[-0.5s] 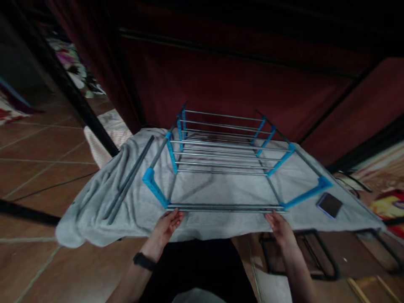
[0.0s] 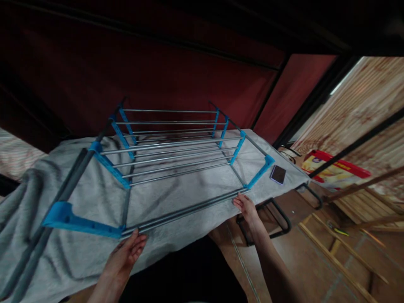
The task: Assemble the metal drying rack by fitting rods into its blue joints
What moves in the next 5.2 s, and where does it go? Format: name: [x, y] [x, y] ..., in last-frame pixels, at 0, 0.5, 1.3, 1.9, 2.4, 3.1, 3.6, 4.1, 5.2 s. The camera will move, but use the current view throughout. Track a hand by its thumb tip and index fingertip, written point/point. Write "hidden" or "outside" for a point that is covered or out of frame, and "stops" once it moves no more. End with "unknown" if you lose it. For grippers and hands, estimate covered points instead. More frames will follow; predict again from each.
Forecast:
silver metal rod: [197, 211] [195, 210] [197, 211] [199, 214] [200, 214] [190, 219] [185, 196] [187, 224] [202, 214]
left hand: [141, 235]/[140, 234] [141, 234]/[141, 234] [143, 237]/[140, 234] [143, 233]/[139, 239] [145, 233]/[144, 237] [165, 227]/[167, 230] [185, 224]/[188, 211] [170, 238]/[183, 225] [162, 238]/[173, 227]
right hand: [238, 193]/[241, 197] [237, 193]/[240, 197] [236, 195]/[240, 198] [240, 198]/[241, 198] [240, 200]/[242, 199] [237, 208]/[238, 207] [190, 245]/[187, 243] [223, 220]/[224, 217] [237, 202]/[238, 199]

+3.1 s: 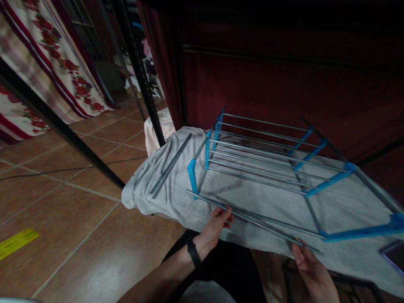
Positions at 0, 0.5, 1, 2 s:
silver metal rod: [246, 218] [258, 195] [245, 220] [256, 222]
left hand: [232, 209]/[230, 213] [253, 218]/[255, 209] [230, 220]/[241, 218] [220, 216]/[229, 214]
right hand: [302, 246]/[304, 246] [244, 238]/[240, 235] [286, 243]/[286, 241] [304, 239]/[306, 237]

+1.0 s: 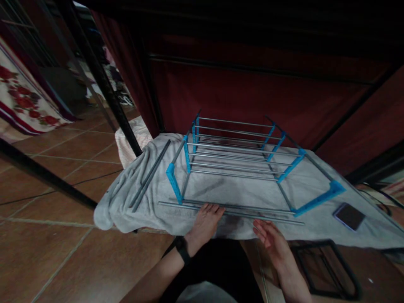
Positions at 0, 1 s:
silver metal rod: [229, 213] [240, 213]
left hand: [215, 217]/[225, 212] [206, 216]/[215, 212]
right hand: [263, 225]/[264, 224] [280, 219]/[281, 217]

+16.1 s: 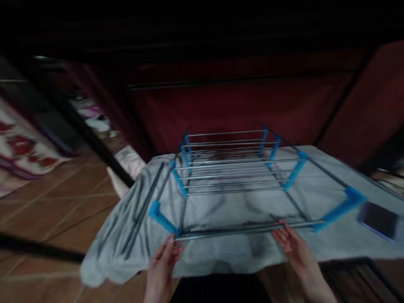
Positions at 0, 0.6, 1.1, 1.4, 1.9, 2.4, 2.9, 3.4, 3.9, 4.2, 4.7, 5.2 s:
silver metal rod: [243, 231] [232, 228] [233, 227] [233, 226] [234, 227] [235, 228] [236, 229] stops
left hand: [175, 239]/[172, 239] [171, 231]/[174, 235] [174, 227]/[176, 231] [174, 227]/[178, 230] [175, 227]/[179, 231] [177, 228]/[182, 233] [178, 230]/[183, 234] [179, 230]/[183, 234] [178, 230]/[182, 232] [178, 227]/[183, 232] stops
right hand: [283, 225]/[280, 222] [275, 222]/[272, 218] [274, 222]/[270, 219] [273, 222]/[270, 219] [273, 222]/[270, 219] [273, 223]/[271, 220] stops

